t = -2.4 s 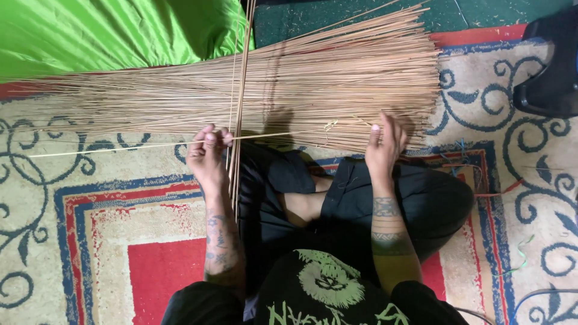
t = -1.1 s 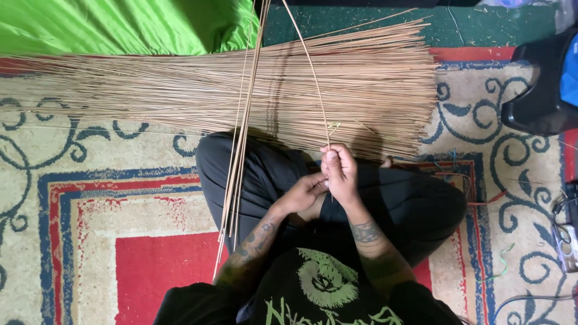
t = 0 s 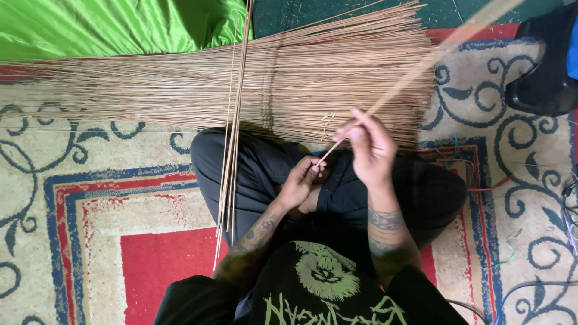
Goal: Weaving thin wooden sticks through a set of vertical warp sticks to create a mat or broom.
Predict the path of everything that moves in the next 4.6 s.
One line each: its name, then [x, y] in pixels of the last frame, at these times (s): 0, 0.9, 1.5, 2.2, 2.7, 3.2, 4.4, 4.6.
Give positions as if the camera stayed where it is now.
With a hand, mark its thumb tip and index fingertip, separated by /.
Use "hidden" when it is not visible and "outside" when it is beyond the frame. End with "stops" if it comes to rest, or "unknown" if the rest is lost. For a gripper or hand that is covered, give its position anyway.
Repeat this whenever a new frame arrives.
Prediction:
thin wooden stick: [415, 72] [286, 84] [242, 77] hidden hidden hidden hidden hidden
thin wooden stick: hidden hidden hidden [456, 111] [344, 104] [299, 107] [307, 75] [306, 74]
left hand: [318, 168]/[327, 167] [290, 166]/[290, 152] [236, 148]/[218, 133] [259, 140]/[246, 127] [285, 144]/[275, 130] [287, 149]/[279, 136] [331, 190]/[336, 187] [331, 190]/[334, 185]
right hand: [356, 130]/[355, 109] [313, 116]/[310, 107] [337, 127]/[337, 126] [484, 130]/[484, 128] [398, 131]/[398, 127] [306, 120]/[296, 116] [313, 96]/[304, 84] [308, 89]/[303, 75]

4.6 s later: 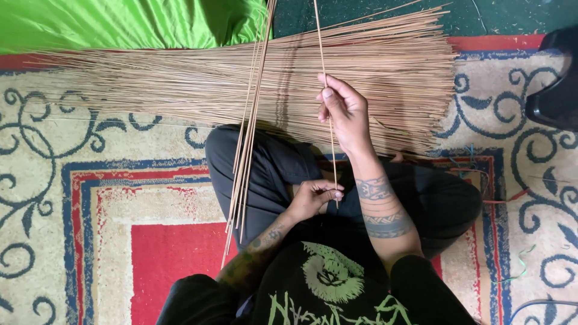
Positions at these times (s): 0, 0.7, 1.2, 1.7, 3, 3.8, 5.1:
thin wooden stick: [324, 77] [280, 88] [254, 96] hidden hidden hidden hidden
thin wooden stick: hidden hidden hidden hidden [381, 87] [432, 92] [473, 99]
left hand: [342, 193]/[344, 188] [280, 165]/[280, 159] [243, 177]/[233, 167] [329, 146]/[325, 121] [302, 116]/[304, 116] [349, 166]/[351, 156] [362, 32]/[349, 4]
right hand: [327, 93]/[322, 78] [327, 127]/[326, 119] [340, 128]/[341, 116] [355, 128]/[357, 124] [395, 113]/[388, 116] [388, 135]/[388, 129] [496, 119]/[493, 101]

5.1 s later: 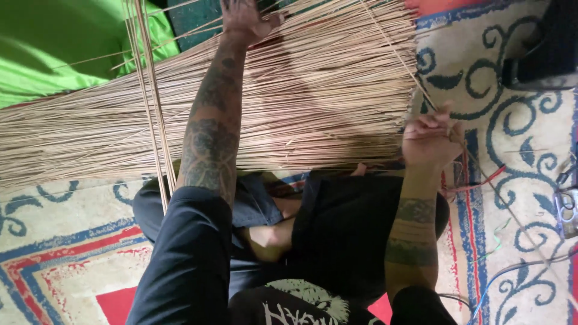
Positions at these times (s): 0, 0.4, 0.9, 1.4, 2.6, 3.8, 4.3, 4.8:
thin wooden stick: [428, 99] [430, 103] [426, 127] [292, 176] [254, 188] [381, 116] [196, 128] [222, 132]
left hand: [285, 17]/outside [264, 39]/[258, 35] [280, 136]/[261, 92] [299, 240]/[280, 193] [176, 198]/[188, 188] [275, 216]/[278, 214] [273, 223]/[276, 217] [260, 230]/[263, 217]
right hand: [456, 120]/[450, 105] [461, 114]/[445, 108] [466, 148]/[463, 137] [292, 161]/[285, 144] [338, 168]/[341, 163] [316, 179]/[314, 166] [247, 202]/[242, 191] [252, 183]/[246, 172]

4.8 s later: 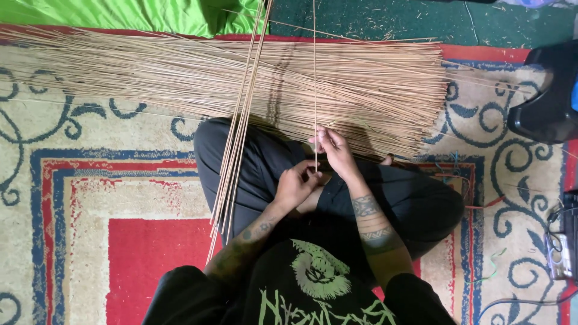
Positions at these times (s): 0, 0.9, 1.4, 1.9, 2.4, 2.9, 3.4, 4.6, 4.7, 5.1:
thin wooden stick: hidden hidden hidden [458, 68] [481, 99] [425, 99] [431, 102] [419, 89] [415, 92] [410, 100]
thin wooden stick: [303, 28] [303, 28] [303, 28] hidden hidden hidden hidden [313, 53] [312, 55] [298, 43]
left hand: [316, 173]/[321, 164] [323, 138]/[324, 120] [307, 121]/[308, 119] [303, 116]/[293, 101] [327, 129]/[324, 123] [346, 158]/[346, 156] [339, 47]/[340, 30] [325, 47]/[326, 41] [323, 45]/[327, 32] [307, 33]/[314, 36]
right hand: [320, 132]/[314, 125] [348, 131]/[349, 128] [335, 128]/[337, 128] [421, 130]/[418, 130] [385, 122]/[386, 116] [402, 114]/[395, 105] [410, 112]/[405, 109] [390, 113]/[387, 112] [388, 112]/[385, 112] [393, 109]/[390, 109]

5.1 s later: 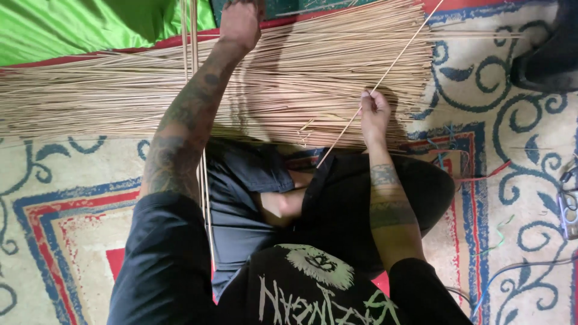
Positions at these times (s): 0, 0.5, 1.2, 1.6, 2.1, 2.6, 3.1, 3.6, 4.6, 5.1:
thin wooden stick: [383, 78] [396, 88] [375, 99] [391, 99] [401, 96] [398, 104] [347, 72] [331, 46] [410, 46] [437, 98]
thin wooden stick: [474, 35] [474, 35] [474, 35] hidden hidden hidden hidden [442, 39] hidden hidden
left hand: [250, 19]/[260, 20] [269, 64]/[260, 49] [249, 80]/[242, 57] [307, 51]/[289, 26] [357, 57]/[341, 29] [305, 68]/[278, 42] [325, 105]/[324, 104] [303, 93]/[305, 77] [309, 136]/[310, 137] [300, 142]/[305, 145]
right hand: [365, 92]/[362, 91] [369, 108]/[367, 108] [360, 113]/[357, 109] [372, 113]/[370, 111] [378, 114]/[376, 111] [380, 119]/[380, 112] [441, 66]/[436, 58] [450, 31]/[447, 24] [363, 102]/[351, 97] [362, 118]/[358, 112]

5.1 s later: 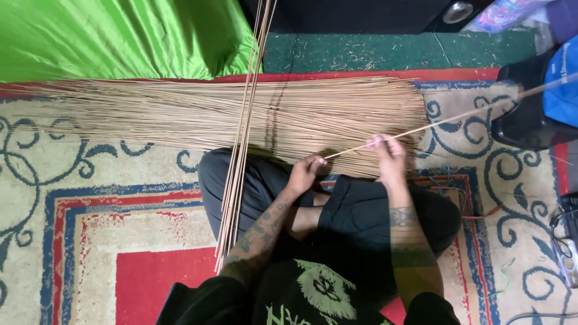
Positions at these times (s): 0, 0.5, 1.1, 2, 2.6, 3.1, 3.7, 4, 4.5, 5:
thin wooden stick: [438, 124] [402, 152] [361, 158] [310, 162] [245, 144] [279, 144] [378, 156] [410, 112] [220, 73] [252, 72]
left hand: [323, 156]/[327, 160] [273, 134]/[275, 126] [312, 148]/[314, 140] [329, 157]/[333, 148] [183, 149]/[185, 147] [258, 153]/[264, 145] [345, 210]/[342, 200] [334, 196]/[341, 195] [234, 143]/[226, 125] [245, 133]/[242, 124]
right hand: [377, 138]/[374, 134] [369, 151]/[364, 143] [357, 158]/[349, 152] [365, 152]/[357, 148] [413, 142]/[410, 136] [405, 145]/[401, 133] [360, 161]/[353, 156] [352, 172]/[342, 165] [331, 172]/[329, 156] [329, 171]/[328, 159]

